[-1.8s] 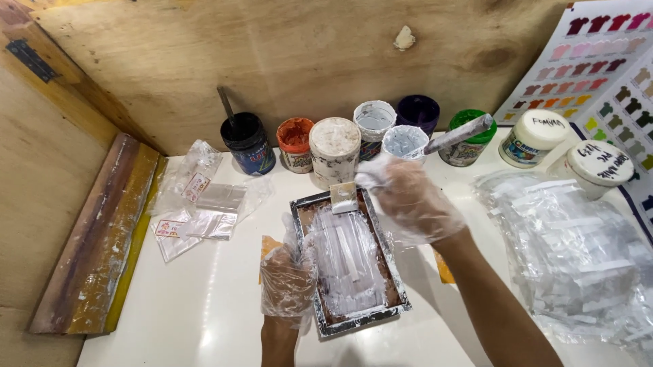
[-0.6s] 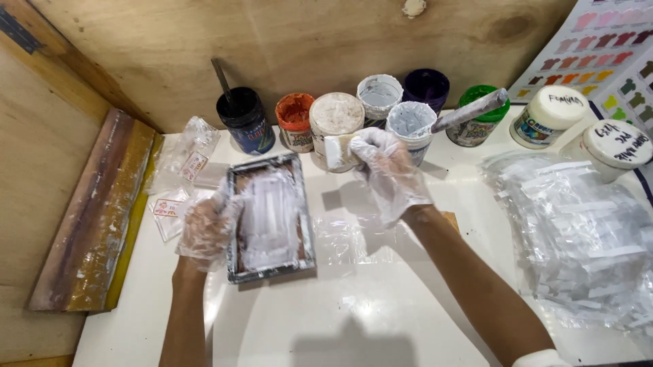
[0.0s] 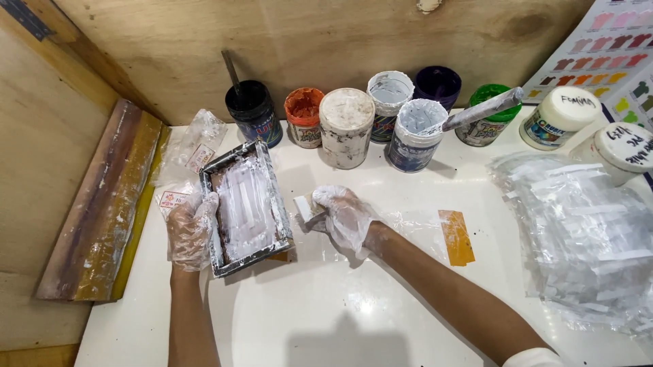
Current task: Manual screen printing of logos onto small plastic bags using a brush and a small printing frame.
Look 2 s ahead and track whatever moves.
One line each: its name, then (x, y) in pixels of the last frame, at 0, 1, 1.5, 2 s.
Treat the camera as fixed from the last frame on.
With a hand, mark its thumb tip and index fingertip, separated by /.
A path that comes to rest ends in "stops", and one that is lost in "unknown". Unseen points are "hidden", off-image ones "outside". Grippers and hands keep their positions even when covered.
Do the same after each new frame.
small black screen printing frame: (245, 209) (289, 238) stops
left hand: (221, 200)/(215, 197) (260, 236)/(256, 206) (258, 234)/(253, 209) (255, 233)/(250, 214)

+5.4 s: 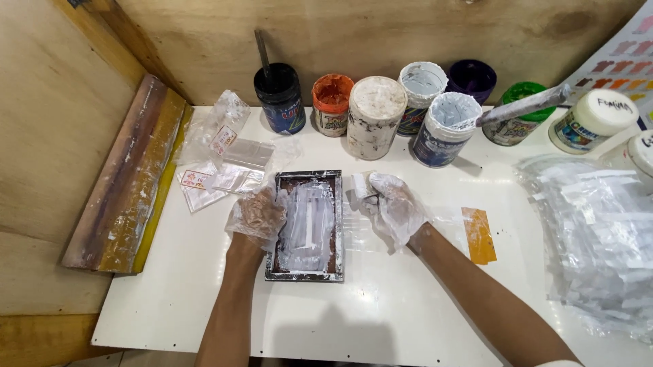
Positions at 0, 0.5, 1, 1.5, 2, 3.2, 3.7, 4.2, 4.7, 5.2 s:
small black screen printing frame: (306, 225) (251, 203) (272, 205) (332, 226) (338, 228) stops
small white squeegee: (362, 186) (363, 191) (379, 176) (384, 182) (375, 186) (334, 195) (339, 245) (351, 194) (338, 240) (389, 175)
left hand: (252, 198)/(262, 196) (218, 185)/(207, 184) (250, 183)/(239, 184) (299, 204)/(288, 199) (311, 204)/(304, 190) (317, 197)/(313, 186) (317, 191)/(312, 181) (313, 188)/(307, 179) (309, 185)/(301, 177) (304, 186)/(295, 178)
right hand: (370, 188)/(375, 190) (370, 182)/(376, 190) (388, 171)/(395, 177) (394, 173)/(400, 175) (382, 181)/(387, 186) (347, 209)/(344, 209) (350, 253)/(345, 252) (356, 194)/(354, 202) (340, 243)/(340, 253) (402, 178)/(402, 172)

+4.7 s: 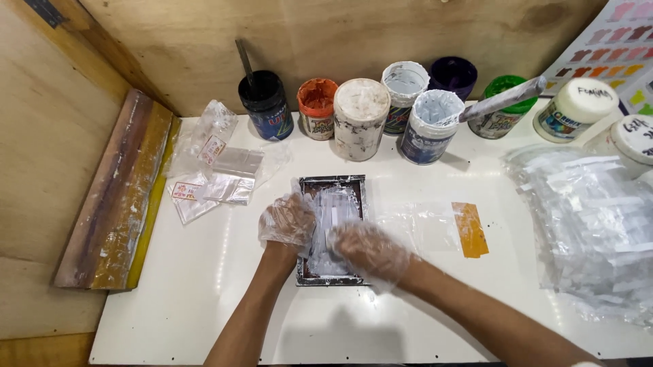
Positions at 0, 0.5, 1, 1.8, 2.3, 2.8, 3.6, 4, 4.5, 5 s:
small black screen printing frame: (334, 229) (334, 230) (335, 228) (333, 225) (261, 195) (266, 198) (338, 211) (370, 220) (366, 228) (367, 230)
small white squeegee: (333, 242) (379, 173) (384, 175) (383, 178) (383, 177) (374, 194) (415, 167) (421, 167) (401, 177) (397, 181)
left hand: (299, 189)/(291, 181) (295, 191)/(284, 183) (294, 189)/(282, 181) (291, 190)/(276, 186) (247, 180)/(235, 179) (249, 182)/(239, 184) (289, 185)/(277, 182) (332, 201)/(329, 189) (333, 220)/(333, 208) (337, 214)/(334, 202)
right hand: (335, 245)/(335, 255) (392, 176)/(391, 169) (390, 170)/(391, 168) (391, 176)/(393, 172) (390, 176)/(392, 173) (377, 182)/(376, 186) (422, 161)/(420, 162) (428, 154)/(425, 162) (395, 166)/(390, 173) (393, 175)/(391, 182)

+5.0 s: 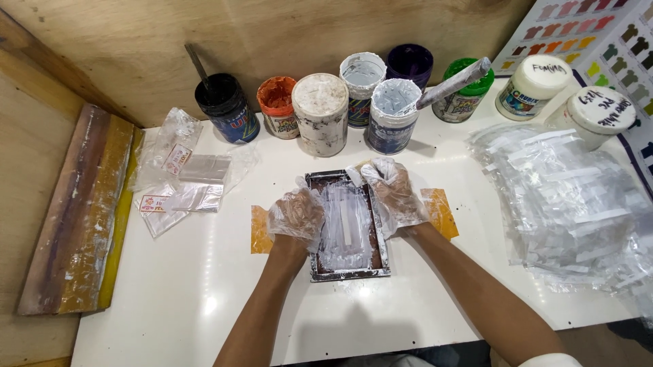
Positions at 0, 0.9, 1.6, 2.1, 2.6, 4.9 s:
small white squeegee: (358, 174) (354, 207) (377, 168) (343, 187) (336, 193) (348, 248)
left hand: (314, 212)/(310, 200) (317, 214)/(309, 215) (315, 218)/(314, 206) (313, 209)/(309, 194) (315, 206)/(308, 206) (317, 224)/(311, 207)
right hand: (353, 168)/(353, 175) (358, 216)/(363, 202) (381, 157)/(381, 151) (345, 188)/(345, 200) (354, 193)/(352, 196) (353, 248)/(348, 253)

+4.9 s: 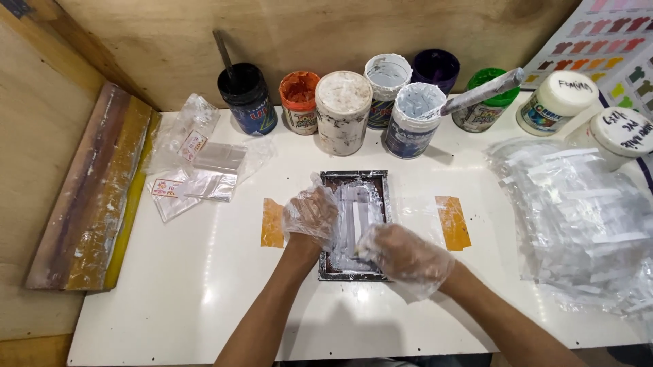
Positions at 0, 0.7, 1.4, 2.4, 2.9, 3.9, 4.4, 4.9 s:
small black screen printing frame: (356, 225) (358, 223) (357, 226) (353, 223) (329, 207) (293, 195) (304, 199) (317, 206)
small white squeegee: (360, 248) (354, 195) (360, 242) (398, 170) (397, 172) (422, 157) (449, 150) (453, 157)
left hand: (325, 222)/(321, 205) (331, 210)/(325, 203) (325, 222)/(325, 207) (317, 220)/(318, 204) (304, 176)/(295, 176) (272, 168)/(265, 170) (287, 169)/(278, 172) (287, 189)/(281, 191)
right hand: (366, 249)/(359, 253) (354, 213)/(364, 226) (360, 235)/(355, 244) (403, 163)/(404, 159) (399, 163)/(398, 163) (432, 151)/(426, 151) (452, 146)/(445, 148) (464, 149)/(456, 149)

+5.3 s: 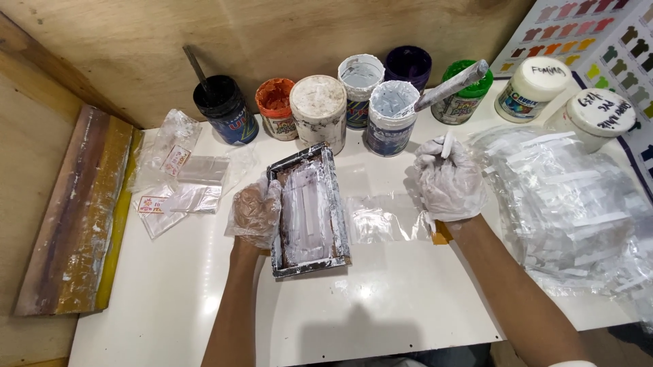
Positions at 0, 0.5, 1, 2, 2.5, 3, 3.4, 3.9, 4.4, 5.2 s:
small black screen printing frame: (308, 211) (328, 221) (342, 224) (337, 223) (335, 221) (350, 217) (368, 205) (388, 191) (397, 190) (408, 184)
small white squeegee: (447, 146) (381, 170) (361, 175) (345, 188) (342, 186) (355, 179) (375, 167) (394, 156) (402, 154) (413, 148)
left hand: (276, 194)/(270, 198) (298, 193)/(291, 198) (311, 204)/(307, 213) (308, 209)/(300, 213) (302, 191)/(293, 195) (302, 174)/(296, 185) (292, 156)/(295, 180) (329, 204)/(307, 168) (323, 219)/(306, 192) (311, 222)/(294, 185)
right hand: (449, 141)/(447, 140) (374, 167)/(371, 168) (365, 180)/(370, 152) (420, 138)/(396, 143) (473, 131)/(441, 120) (374, 187)/(374, 173) (403, 174)/(406, 165) (456, 154)/(439, 166) (466, 160)/(448, 163) (484, 168)/(468, 162)

